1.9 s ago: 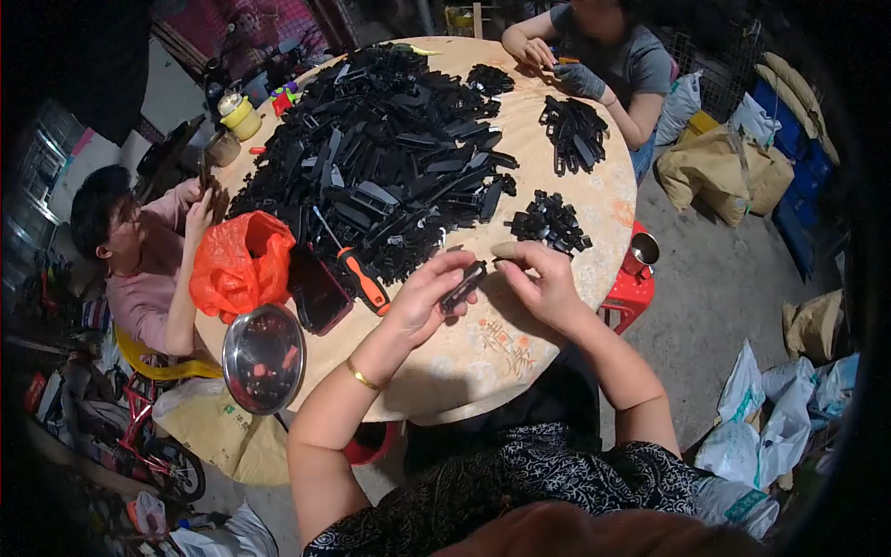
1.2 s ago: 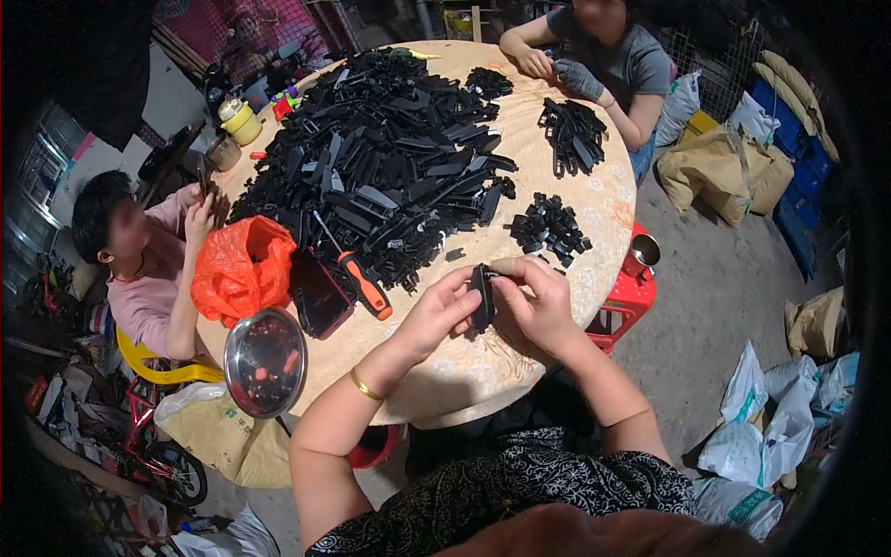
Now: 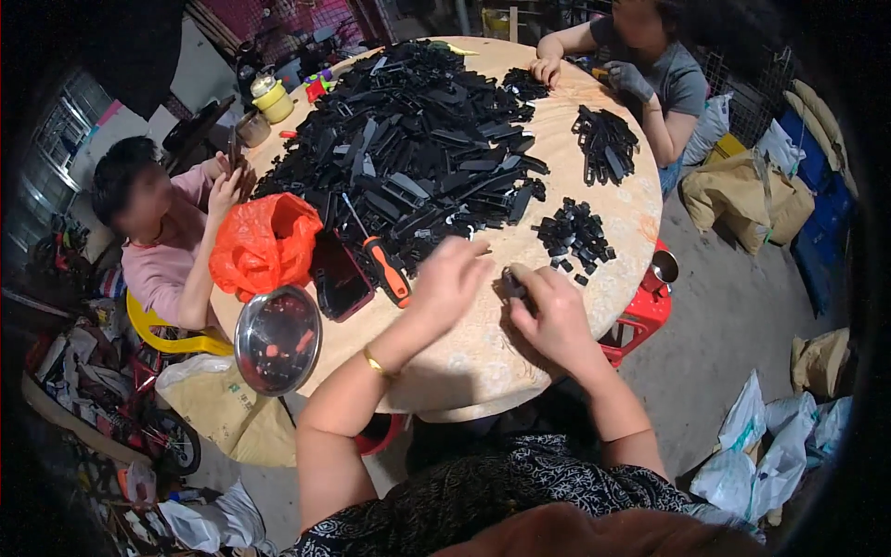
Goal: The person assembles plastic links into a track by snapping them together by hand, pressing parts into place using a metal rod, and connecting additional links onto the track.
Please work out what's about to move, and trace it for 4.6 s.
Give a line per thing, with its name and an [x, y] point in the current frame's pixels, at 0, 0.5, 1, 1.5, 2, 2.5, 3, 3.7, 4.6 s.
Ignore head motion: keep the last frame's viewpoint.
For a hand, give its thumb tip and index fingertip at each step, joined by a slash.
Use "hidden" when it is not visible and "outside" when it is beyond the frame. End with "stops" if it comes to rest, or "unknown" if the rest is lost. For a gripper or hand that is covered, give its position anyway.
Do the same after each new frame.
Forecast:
black plastic link: [515, 285] [492, 324] stops
black plastic link: hidden hidden [461, 250] [464, 268] [460, 264] [483, 272] [482, 278] [519, 296] [507, 318]
left hand: [485, 263]/[483, 248] [421, 230]/[411, 217] [454, 241]/[469, 230] [465, 251]/[481, 242] [442, 239]/[470, 230] [481, 263]/[487, 236] [473, 262]/[485, 241] [449, 240]/[452, 210] [473, 259]/[489, 250]
right hand: [522, 301]/[523, 266] [556, 268]/[559, 259] [557, 277]/[556, 271] [526, 287]/[527, 277] [478, 287]/[477, 278] [503, 265]/[503, 253] [499, 274]/[494, 253] [522, 306]/[521, 278] [552, 282]/[556, 273]

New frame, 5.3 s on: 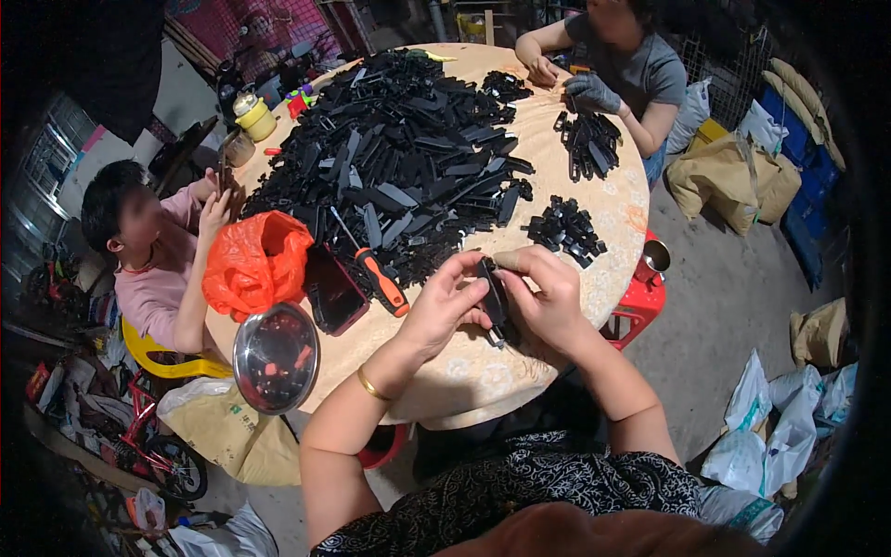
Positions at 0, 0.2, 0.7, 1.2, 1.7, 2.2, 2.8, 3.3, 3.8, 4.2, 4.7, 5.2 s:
black plastic link: [491, 290] [494, 292] [494, 301] [518, 301] [513, 312] [512, 320] stops
black plastic link: hidden hidden hidden hidden hidden hidden [399, 208] [486, 274] [486, 295] [517, 280] [525, 313] [525, 313]
small black plastic clip: hidden hidden [560, 264] [560, 264] [560, 264] [560, 261] [531, 277] hidden hidden hidden hidden hidden
left hand: [482, 279]/[483, 257] [486, 283]/[490, 262] [489, 286]/[487, 276] [501, 283]/[506, 271] [477, 331]/[474, 295] [391, 230]/[372, 229] [397, 216]/[385, 193] [485, 277]/[484, 250] [481, 276]/[486, 257] [490, 259]/[493, 250] [397, 234]/[385, 228] [410, 222]/[419, 210]
right hand: [504, 274]/[504, 262] [509, 276]/[504, 262] [499, 319]/[498, 291] [513, 313]/[514, 278] [507, 322]/[508, 298] [561, 269]/[566, 259] [540, 280]/[536, 271] [507, 271]/[505, 259] [498, 291]/[494, 270] [522, 296]/[521, 264] [548, 283]/[549, 272] [577, 250]/[575, 238]

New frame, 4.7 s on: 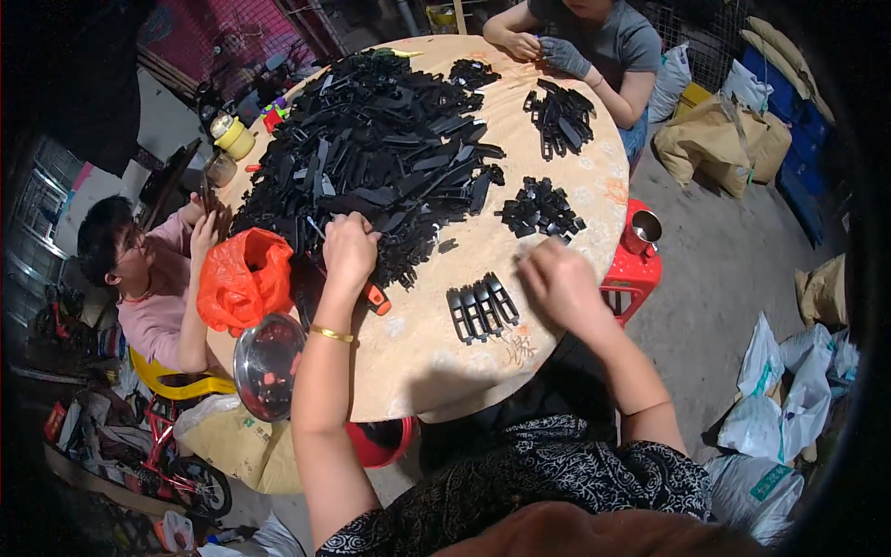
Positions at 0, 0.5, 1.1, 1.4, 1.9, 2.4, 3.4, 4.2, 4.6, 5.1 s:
black plastic link: hidden [390, 231] [431, 245] [435, 249] [452, 256] [441, 248] [446, 263] [519, 289] [522, 300] [522, 300]
black plastic link: hidden hidden hidden hidden hidden hidden hidden hidden [377, 217] [424, 252]
small black plastic clip: hidden hidden hidden hidden hidden hidden hidden [469, 259] [470, 258] [445, 231]
left hand: [374, 234]/[363, 231] [381, 222]/[390, 209] [417, 240]/[435, 224] [437, 254]/[445, 235] [446, 247]/[461, 237] [432, 236]/[444, 228] [435, 242]/[446, 228] [366, 223]/[377, 195] [379, 218]/[375, 202] [409, 238]/[424, 223]
right hand: [527, 267]/[527, 255] [556, 230]/[553, 218] [517, 243]/[518, 240] [504, 239]/[507, 239] [472, 242]/[461, 234] [459, 241]/[450, 231] [455, 245]/[448, 230] [520, 297]/[516, 271] [474, 258]/[478, 248] [463, 234]/[452, 219]

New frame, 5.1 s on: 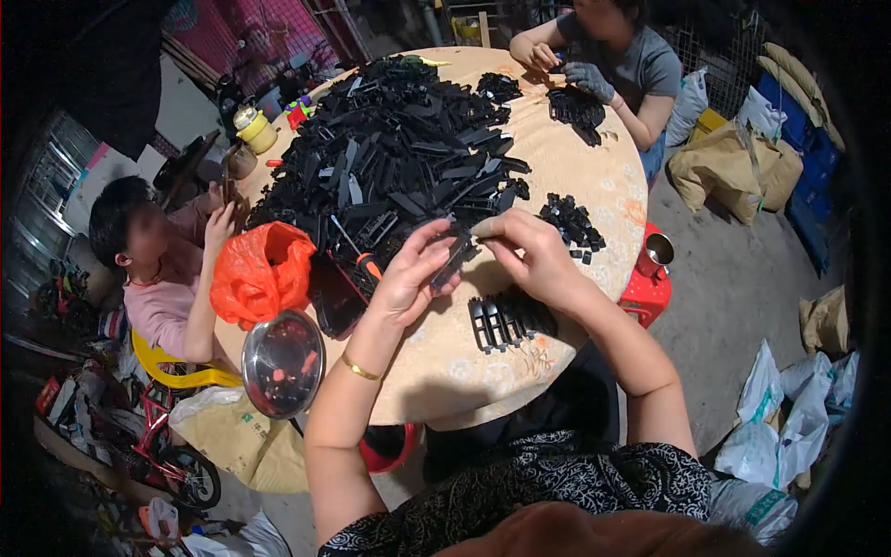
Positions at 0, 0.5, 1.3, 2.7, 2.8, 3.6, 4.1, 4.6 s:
black plastic link: [450, 259] [473, 277] [494, 269] [551, 305] stops
black plastic link: hidden hidden hidden [457, 271] [459, 271] [469, 282] [473, 283] [486, 276]
left hand: [436, 244]/[451, 232] [459, 279]/[477, 271] [480, 262]/[488, 244] [451, 261]/[465, 247] [454, 262]/[468, 246] [462, 270]/[478, 262] [465, 271]/[475, 253] [477, 271]/[484, 251]
right hand: [491, 244]/[482, 229] [486, 262]/[483, 251] [499, 282]/[495, 243] [524, 237]/[530, 233] [515, 238]/[521, 235] [484, 264]/[483, 253] [486, 273]/[483, 259] [491, 295]/[490, 260]

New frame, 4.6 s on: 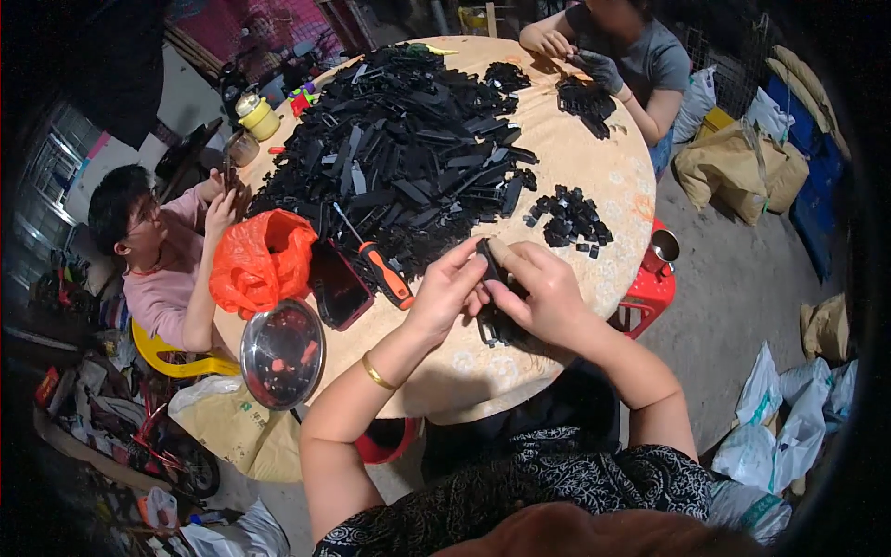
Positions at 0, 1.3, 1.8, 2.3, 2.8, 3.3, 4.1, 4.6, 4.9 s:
black plastic link: [490, 267] [565, 293] stops
black plastic link: hidden [458, 251] [489, 265] [494, 275] [493, 276] [490, 271] [572, 285] stops
black plastic link: hidden hidden hidden hidden hidden hidden [353, 185] [382, 200] [394, 206]
left hand: [481, 262]/[488, 242] [442, 231]/[460, 214] [483, 268]/[495, 262] [489, 273]/[498, 253] [493, 273]/[501, 251] [490, 270]/[500, 254] [384, 223]/[375, 207] [367, 183]/[379, 182] [370, 194]/[386, 189]
right hand: [495, 287]/[494, 251] [561, 253]/[567, 244] [502, 254]/[495, 239] [513, 254]/[511, 238] [511, 262]/[509, 244] [505, 290]/[499, 262] [574, 291]/[574, 277] [591, 251]/[597, 248] [585, 252]/[588, 247]

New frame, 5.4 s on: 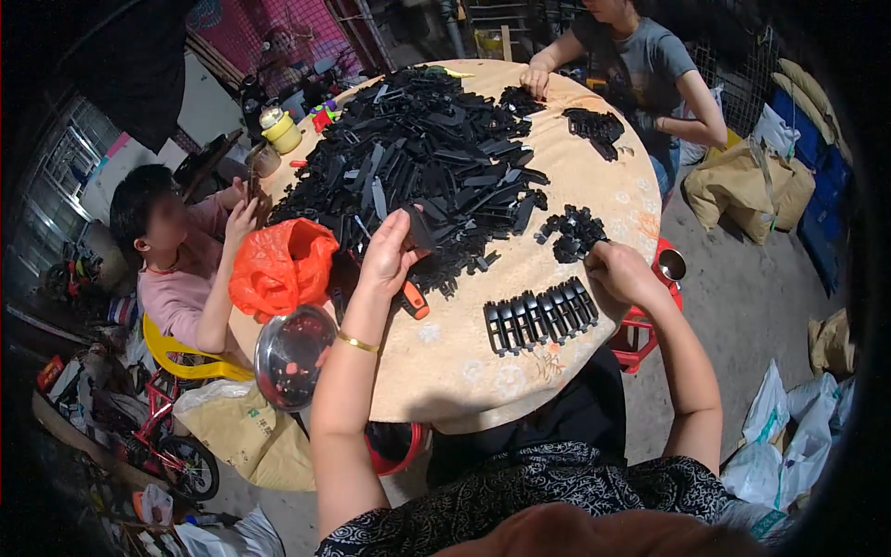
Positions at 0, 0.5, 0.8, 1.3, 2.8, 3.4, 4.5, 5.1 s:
black plastic link: [419, 228] [439, 233] [440, 242] [469, 240] [589, 294] [590, 296] hidden hidden
black plastic link: hidden hidden hidden hidden hidden hidden [495, 273] [508, 286]
left hand: [402, 213]/[418, 209] [431, 220]/[435, 218] [437, 226]/[433, 214] [466, 245]/[455, 222] [466, 309]/[458, 299] [447, 213]/[442, 188] [479, 255]/[500, 247] [497, 267]/[510, 252]
right hand: [594, 271]/[595, 264] [480, 288]/[476, 280] [452, 263]/[452, 254] [487, 238]/[482, 230] [600, 299]/[600, 280] [596, 260]/[599, 255] [527, 256]/[520, 239] [528, 278]/[520, 257]

